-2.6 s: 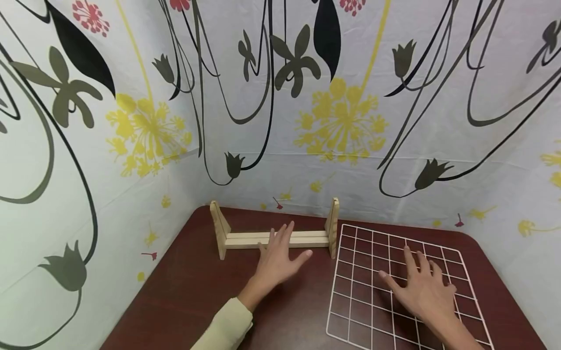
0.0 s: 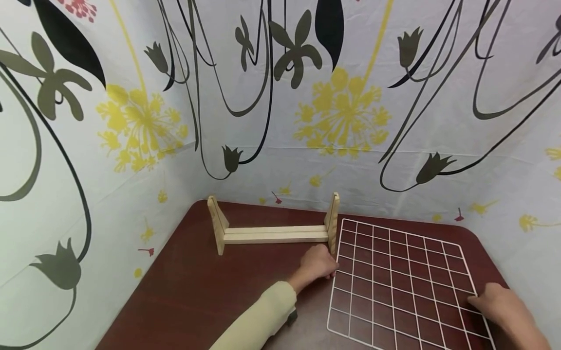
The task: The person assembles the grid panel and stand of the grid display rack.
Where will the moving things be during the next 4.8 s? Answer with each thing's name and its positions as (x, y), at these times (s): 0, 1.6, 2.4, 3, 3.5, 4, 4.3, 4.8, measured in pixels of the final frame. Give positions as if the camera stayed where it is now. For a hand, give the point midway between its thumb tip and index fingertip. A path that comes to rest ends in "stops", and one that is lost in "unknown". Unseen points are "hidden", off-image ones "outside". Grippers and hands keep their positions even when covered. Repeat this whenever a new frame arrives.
white wire grid panel: (402, 280) (397, 284) (397, 284) (404, 278) (407, 261) (391, 250) (369, 246) (333, 244)
left hand: (341, 268) (347, 273) (338, 266) (342, 258) (345, 229) (325, 210) (303, 212) (271, 217)
right hand: (482, 304) (478, 307) (479, 308) (492, 306) (496, 283) (488, 265) (467, 256) (418, 238)

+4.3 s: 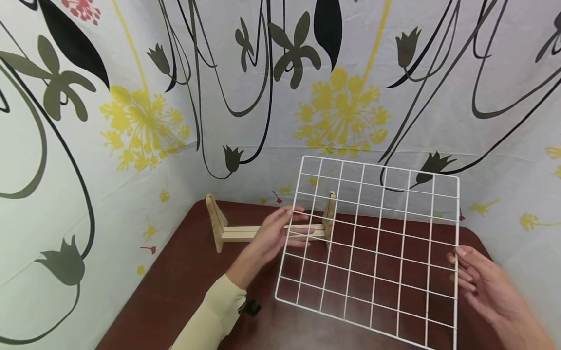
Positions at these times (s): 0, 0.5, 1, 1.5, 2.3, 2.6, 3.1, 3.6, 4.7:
white wire grid panel: (367, 245) (332, 242) (323, 240) (328, 239) (332, 232) (334, 231) (338, 230) (340, 228) (345, 227)
left hand: (302, 211) (271, 216) (262, 218) (267, 217) (272, 215) (273, 214) (275, 214) (276, 214) (255, 212)
right hand: (465, 255) (417, 237) (403, 235) (407, 231) (338, 219) (325, 214) (324, 209) (328, 205) (334, 206)

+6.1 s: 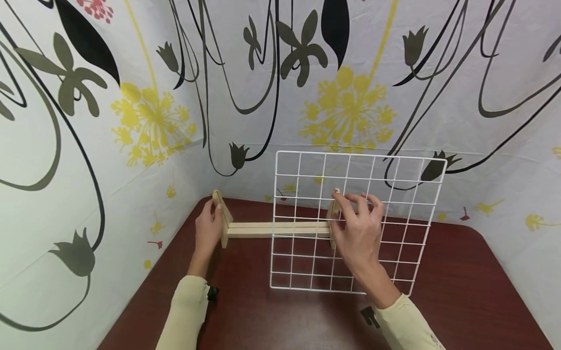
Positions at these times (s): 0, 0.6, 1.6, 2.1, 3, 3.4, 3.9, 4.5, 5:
white wire grid panel: (350, 225) (357, 222) (357, 224) (361, 227) (369, 219) (373, 202) (374, 188) (376, 159) (376, 141)
wooden rack stand: (280, 229) (292, 229) (328, 230) (338, 230) stops
left hand: (222, 201) (236, 201) (274, 197) (285, 196) stops
right hand: (340, 204) (349, 200) (349, 204) (353, 205) (358, 200) (362, 184) (362, 166) (361, 138) (358, 121)

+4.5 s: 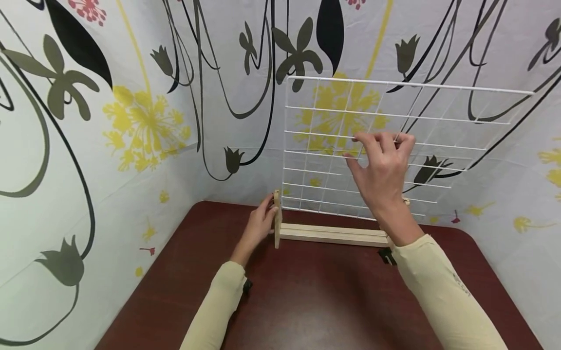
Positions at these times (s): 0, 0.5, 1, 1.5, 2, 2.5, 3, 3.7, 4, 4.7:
white wire grid panel: (372, 163) (372, 146) (367, 151) (364, 150) (359, 150) (354, 147) (357, 153) (353, 155) stops
left hand: (281, 200) (281, 200) (280, 200) (280, 199) (281, 200) (280, 199) (281, 199) (281, 193) (285, 158) (293, 106)
right hand: (356, 143) (354, 126) (347, 131) (346, 130) (339, 131) (334, 129) (339, 132) stops

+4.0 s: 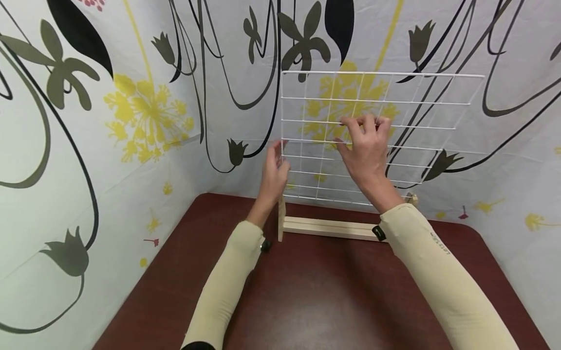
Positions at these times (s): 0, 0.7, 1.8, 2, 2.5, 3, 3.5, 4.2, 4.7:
white wire grid panel: (360, 151) (362, 151) (359, 154) (359, 156) (357, 161) (354, 167) (352, 173) (349, 179) (349, 183)
left hand: (291, 152) (300, 97) (295, 104) (295, 107) (296, 112) (295, 121) (293, 125) (293, 136) (293, 142)
right hand: (343, 127) (344, 127) (462, 98) (456, 107) (452, 114) (443, 124) (439, 132) (432, 145) (430, 151)

